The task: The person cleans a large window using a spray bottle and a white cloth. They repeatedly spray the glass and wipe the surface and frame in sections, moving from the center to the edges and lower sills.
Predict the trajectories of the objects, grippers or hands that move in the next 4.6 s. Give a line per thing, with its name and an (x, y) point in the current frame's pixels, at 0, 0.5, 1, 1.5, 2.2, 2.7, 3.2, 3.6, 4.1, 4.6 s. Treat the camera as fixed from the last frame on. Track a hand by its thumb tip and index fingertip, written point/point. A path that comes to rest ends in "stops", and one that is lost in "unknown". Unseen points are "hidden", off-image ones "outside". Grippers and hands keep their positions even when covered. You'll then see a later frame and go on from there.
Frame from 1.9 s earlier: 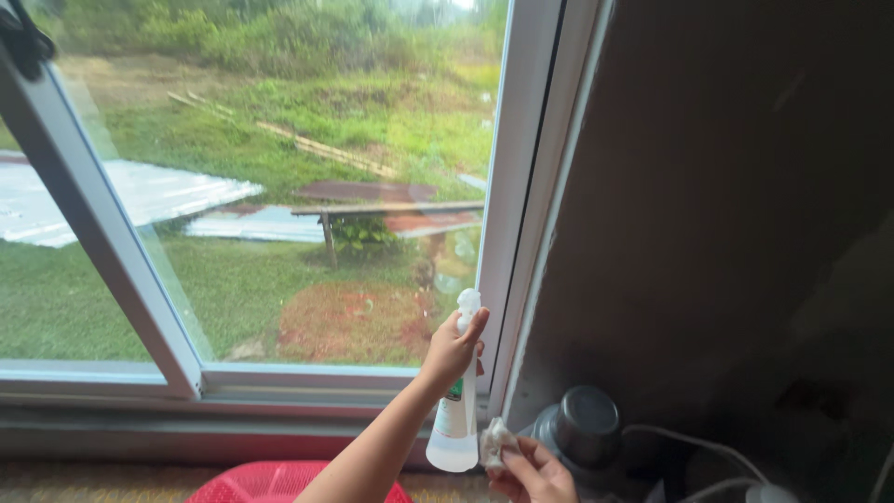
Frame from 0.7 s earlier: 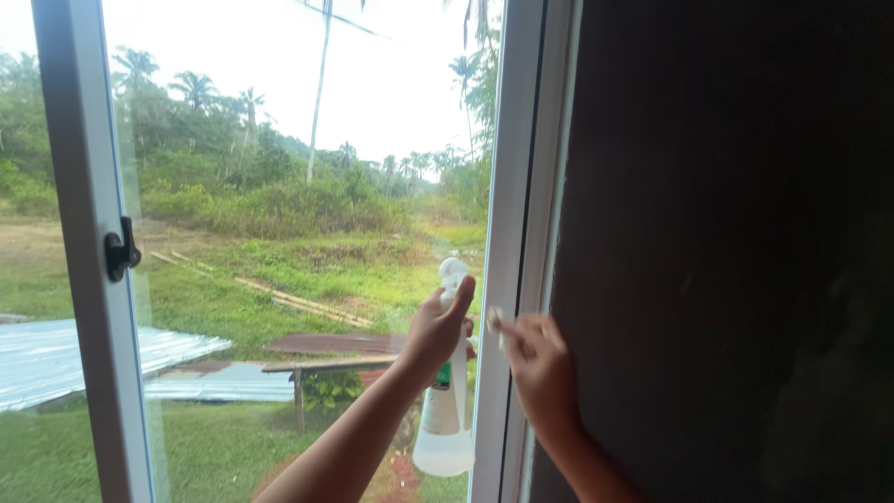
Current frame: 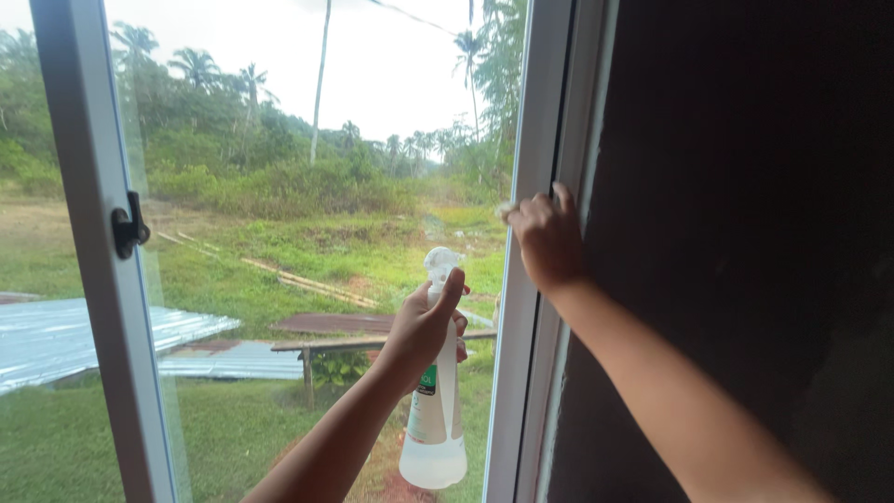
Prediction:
white spray bottle: (436, 374) (442, 413) (446, 420) (441, 431) (431, 468) outside outside outside outside outside
crumpled white cloth: (507, 212) (506, 366) (520, 240) (503, 374) (519, 299) hidden hidden hidden hidden hidden
left hand: (459, 272)/(468, 296) (462, 314)/(472, 337) (465, 319)/(475, 344) (460, 331)/(470, 354) (453, 372)/(463, 391) (438, 421)/(450, 436) (429, 438)/(443, 452) (431, 446)/(447, 459) (420, 461)/(436, 474) (383, 485)/(403, 497)
right hand: (518, 216)/(504, 214) (514, 371)/(510, 373) (528, 249)/(527, 261) (509, 386)/(506, 392) (529, 311)/(527, 322) (502, 461)/(502, 465) (516, 450)/(513, 453) (521, 405)/(518, 413) outside outside

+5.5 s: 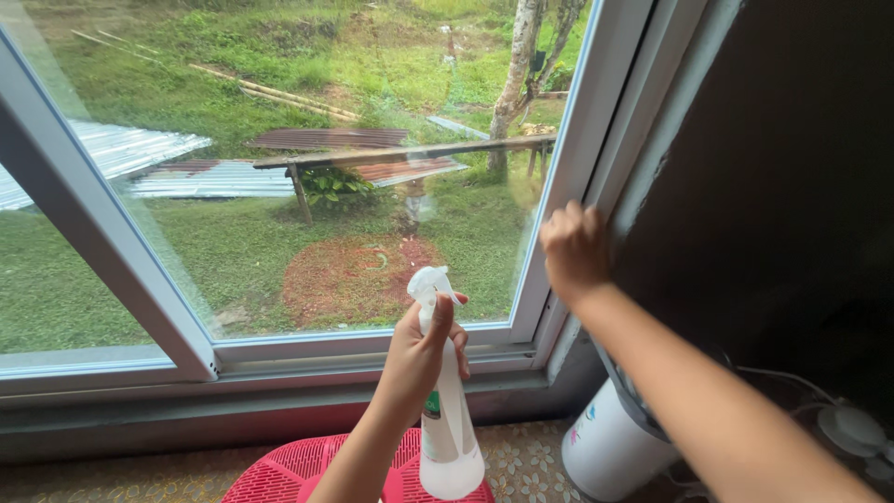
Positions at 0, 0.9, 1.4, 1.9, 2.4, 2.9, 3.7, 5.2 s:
white spray bottle: (443, 388) (406, 387) (471, 296) (505, 101) (452, 164) (306, 460) outside (309, 502)
crumpled white cloth: hidden (507, 312) (550, 175) outside outside (508, 151) (240, 342) hidden
left hand: (441, 295)/(464, 303) (404, 302)/(427, 308) (513, 168)/(524, 197) outside outside/(507, 15) (266, 370)/(308, 349) (182, 494)/(216, 451) (297, 480)/(321, 444)
right hand: (556, 237)/(550, 245) (515, 331)/(513, 336) (564, 197)/(561, 206) outside outside (522, 177)/(516, 177) (265, 351)/(255, 351) (509, 358)/(511, 353)

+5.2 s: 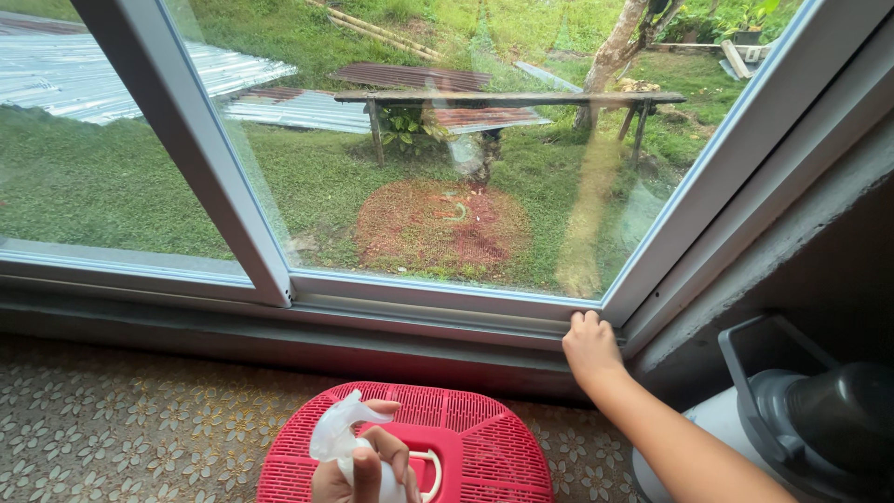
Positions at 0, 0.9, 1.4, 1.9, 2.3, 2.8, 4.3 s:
white spray bottle: (372, 468) (314, 474) (278, 486) (325, 490) outside outside outside
crumpled white cloth: hidden (410, 300) (312, 288) (402, 319) (509, 334) hidden outside
left hand: (364, 448)/(385, 407) (307, 445)/(340, 405) (282, 476)/(307, 434) (320, 470)/(352, 427) (347, 479)/(379, 434) (352, 470)/(384, 429) outside
right hand: (582, 346)/(585, 341) (428, 306)/(418, 302) (325, 303)/(306, 299) (429, 336)/(403, 318) (540, 351)/(513, 331) (611, 351)/(610, 349) outside

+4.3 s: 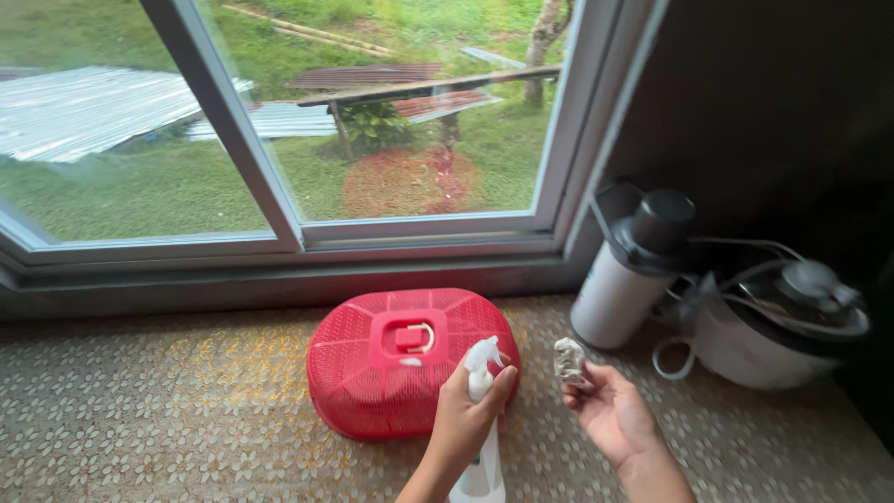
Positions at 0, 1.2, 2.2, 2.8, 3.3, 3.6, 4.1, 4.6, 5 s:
white spray bottle: (481, 426) outside outside outside outside outside outside hidden hidden
crumpled white cloth: (568, 362) outside outside outside outside outside outside outside outside
left hand: (509, 373)/(506, 367) outside outside outside outside outside outside unknown
right hand: (594, 368)/(577, 363) outside outside outside outside outside outside outside outside

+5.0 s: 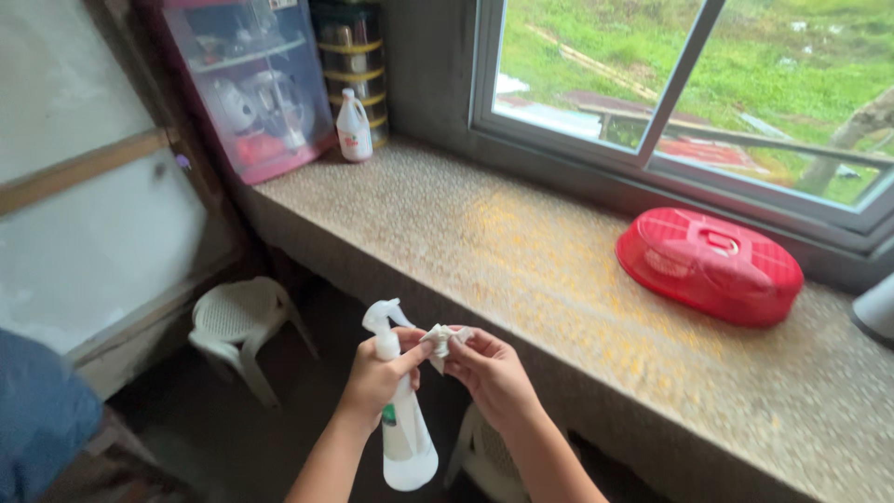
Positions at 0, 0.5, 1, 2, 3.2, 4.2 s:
white spray bottle: (400, 398) (422, 283) (439, 237) (468, 192) (548, 160) (474, 146)
crumpled white cloth: (443, 342) (466, 243) (481, 213) (507, 193) (622, 180) (552, 139)
left hand: (430, 344)/(433, 340) (450, 244)/(450, 243) (467, 212)/(469, 211) (496, 180)/(498, 183) (584, 148)/(576, 152) (495, 135)/(491, 142)
right hand: (458, 339)/(447, 331) (474, 241)/(466, 235) (485, 213)/(482, 207) (511, 192)/(515, 191) (622, 177)/(628, 180) (550, 142)/(552, 140)

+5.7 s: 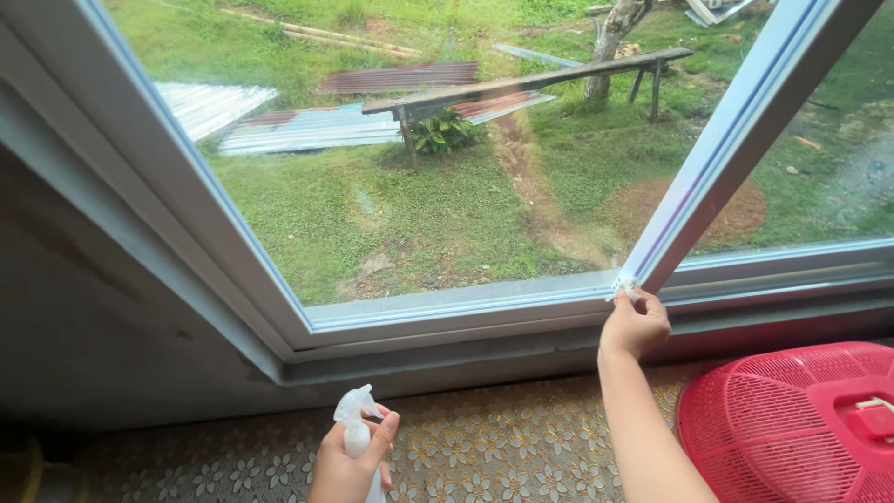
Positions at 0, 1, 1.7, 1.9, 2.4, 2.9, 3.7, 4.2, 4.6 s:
white spray bottle: (359, 461) (337, 465) (325, 463) (327, 456) (331, 460) (274, 495) outside outside outside
crumpled white cloth: (624, 289) (639, 290) (463, 314) (564, 286) (592, 276) (438, 312) (347, 316) (299, 328) (313, 352)
left hand: (392, 417)/(388, 426) (373, 427)/(369, 435) (362, 428)/(357, 456) (365, 428)/(361, 447) (366, 429)/(359, 455) (311, 456)/(308, 468) outside outside outside
right hand: (621, 291)/(629, 291) (632, 287)/(642, 284) (471, 309)/(476, 307) (558, 294)/(561, 289) (587, 279)/(596, 277) (432, 311)/(439, 312) (338, 326)/(344, 317) (309, 339)/(289, 326) (328, 363)/(312, 351)

